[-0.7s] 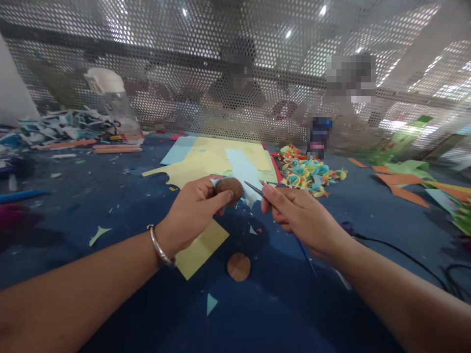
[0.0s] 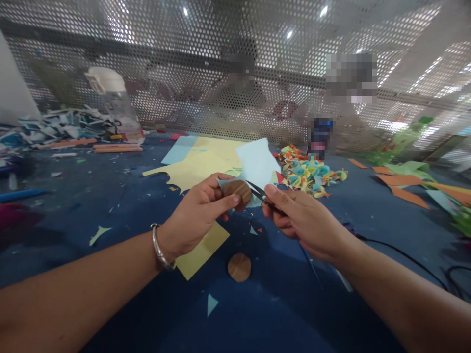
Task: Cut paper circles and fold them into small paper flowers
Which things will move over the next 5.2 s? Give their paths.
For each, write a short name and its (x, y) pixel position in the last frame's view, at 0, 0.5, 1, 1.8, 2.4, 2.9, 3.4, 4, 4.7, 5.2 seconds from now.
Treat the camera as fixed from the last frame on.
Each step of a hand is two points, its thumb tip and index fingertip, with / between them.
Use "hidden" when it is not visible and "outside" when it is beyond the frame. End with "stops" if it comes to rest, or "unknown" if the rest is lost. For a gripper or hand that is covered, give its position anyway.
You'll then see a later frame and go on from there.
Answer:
brown cardboard disc: (237, 194) (242, 200) (244, 201) (242, 198) (241, 201) (241, 204) (242, 205) (242, 205) (242, 204) (240, 200)
light blue paper sheet with cutouts: (257, 165) (272, 165) (267, 167) (259, 175) (265, 180) (265, 183) (266, 183) (263, 188) (260, 190) (259, 191)
left hand: (245, 196)/(240, 184) (252, 202)/(247, 195) (252, 203)/(249, 198) (250, 202)/(250, 196) (247, 205)/(250, 202) (250, 209)/(251, 201) (249, 207)/(249, 203) (251, 211)/(251, 207) (250, 207)/(248, 200) (247, 205)/(244, 193)
right hand: (264, 185)/(268, 218) (262, 186)/(272, 219) (263, 185)/(274, 219) (264, 187)/(277, 217) (263, 193)/(279, 219) (262, 195)/(279, 219) (262, 194)/(278, 220) (261, 196)/(280, 219) (263, 193)/(280, 218) (264, 190)/(278, 217)

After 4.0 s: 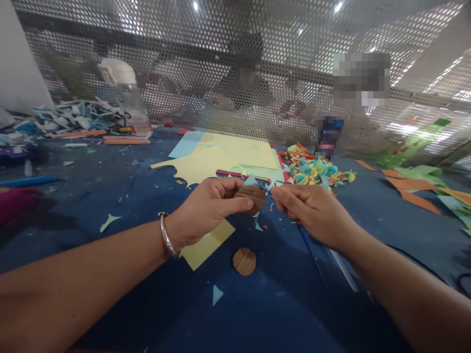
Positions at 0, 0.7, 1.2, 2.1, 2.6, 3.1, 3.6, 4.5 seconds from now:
light blue paper sheet with cutouts: (273, 182) (270, 184) (268, 186) (265, 175) (245, 177) stops
small red-handled snips: (271, 194) (271, 192) (273, 191) (273, 192) (274, 183) (273, 184) (274, 183) (275, 191)
left hand: (260, 204)/(260, 201) (258, 201)/(256, 194) (255, 198)/(252, 187) (251, 197)/(259, 191) (253, 202)/(258, 201) (252, 205)/(257, 207) (252, 206)/(258, 204) (262, 210)/(259, 202)
right hand: (271, 190)/(288, 215) (273, 188)/(287, 214) (274, 185)/(286, 213) (274, 187)/(288, 214) (272, 189)/(287, 215) (270, 190)/(285, 216) (270, 191)/(286, 217) (257, 205)/(266, 208)

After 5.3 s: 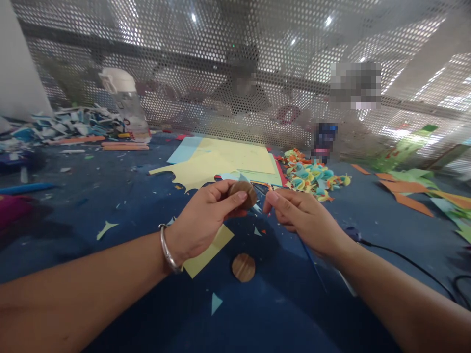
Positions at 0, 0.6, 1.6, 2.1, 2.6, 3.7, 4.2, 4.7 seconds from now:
brown cardboard disc: (243, 195) (247, 205) (246, 213) (246, 209) (259, 239) (265, 226) stops
small red-handled snips: (269, 190) (268, 194) (271, 193) (273, 190) (277, 200) (273, 201) (272, 198) (276, 203)
left hand: (253, 192)/(253, 196) (258, 205)/(258, 210) (257, 215)/(254, 227) (257, 208)/(255, 213) (270, 238)/(266, 235) unknown
right hand: (268, 192)/(268, 216) (264, 198)/(276, 220) (264, 205)/(285, 223) (268, 194)/(280, 212) (259, 209)/(266, 211) (265, 206)/(270, 208) (268, 203)/(271, 205) (268, 207)/(272, 210)

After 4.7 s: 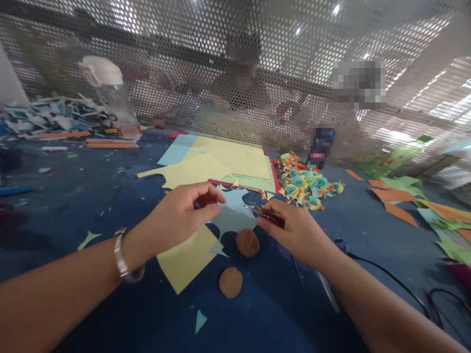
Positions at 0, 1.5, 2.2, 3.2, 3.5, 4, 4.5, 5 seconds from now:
light blue paper sheet with cutouts: (233, 211) (201, 178) (238, 199) (191, 177) (182, 206) stops
small red-handled snips: (268, 216) (272, 232) (269, 233) (276, 241) (283, 242) (285, 246) (288, 248) (292, 249)
light blue paper circle: hidden (248, 237) (248, 237) (248, 237) (248, 237) (253, 248) (253, 248) (260, 241)
left hand: (220, 210)/(223, 209) (197, 183)/(192, 159) (231, 210)/(222, 182) (196, 180)/(165, 151) (238, 224)/(242, 208) (239, 244)/(247, 241) (245, 260)/(245, 252) (249, 278)/(255, 256)
right hand: (259, 220)/(263, 223) (262, 238)/(276, 243) (255, 233)/(266, 248) (266, 242)/(286, 250) (270, 245)/(291, 252) (274, 251)/(298, 259) unknown

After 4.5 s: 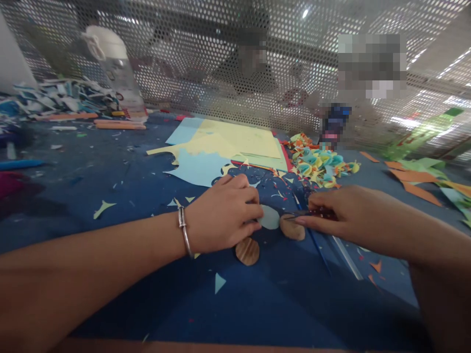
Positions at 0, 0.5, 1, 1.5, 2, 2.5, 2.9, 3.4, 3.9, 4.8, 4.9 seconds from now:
small red-handled snips: (307, 217) (311, 217) (312, 219) (302, 215) (303, 216) (295, 210) (310, 203) (313, 207) (306, 207) (291, 215) (290, 216)
light blue paper circle: (269, 218) (276, 210) (276, 208) (276, 208) (276, 208) (276, 208) (276, 208) (276, 208) (269, 208) (266, 202) (266, 202)
small yellow paper square: (205, 227) (205, 227) (205, 227) (205, 227) (205, 225) (212, 192) (220, 189) (220, 192) (228, 192) (227, 202) (226, 200)
left hand: (262, 228)/(260, 222) (266, 244)/(271, 226) (269, 235)/(273, 219) (256, 192)/(243, 199) (212, 215)/(206, 200) (228, 183)/(216, 187) (232, 176)/(227, 182) (237, 182)/(231, 185) (244, 177)/(238, 188) (246, 189)/(241, 192) (243, 188)/(239, 190)

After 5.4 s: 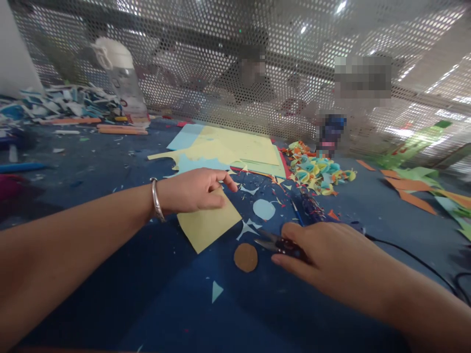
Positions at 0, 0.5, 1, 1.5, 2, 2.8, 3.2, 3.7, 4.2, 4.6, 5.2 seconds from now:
brown cardboard disc: (294, 236) (294, 236) (294, 236) (298, 233) (291, 217) (291, 217) hidden hidden hidden hidden (289, 217)
light blue paper sheet with cutouts: (201, 164) (201, 164) (201, 164) (201, 164) (201, 164) (201, 164) (201, 164) (201, 164) (201, 164) (215, 105) hidden
small red-handled snips: (286, 247) (279, 244) (285, 249) (285, 249) (285, 249) (285, 249) (279, 240) (280, 240) (285, 234) (291, 222) (267, 248)
small yellow paper square: (208, 220) (201, 230) (201, 230) (208, 219) (212, 209) (214, 229) (208, 225) stops
large yellow paper sheet with cutouts: (206, 150) (206, 150) (206, 150) (206, 150) (206, 150) (206, 150) (206, 150) (206, 150) (211, 144) (214, 80) (229, 60)
left hand: (225, 206)/(234, 195) (226, 207)/(223, 206) (218, 207)/(228, 205) (218, 201)/(231, 194) (211, 194)/(232, 183) (235, 212)/(233, 210) (216, 178)/(216, 169) (211, 151)/(200, 135) (212, 134)/(208, 132) (215, 52)/(204, 44) (229, 15)/outside
right hand: (279, 252)/(295, 258) (281, 246)/(301, 256) (297, 219)/(305, 229) (296, 231)/(295, 227) (294, 212)/(290, 215) (287, 218)/(288, 221) (282, 243)/(285, 241) (284, 251)/(288, 249) (282, 236)/(292, 245) (277, 227)/(290, 233) (260, 262)/(262, 254)

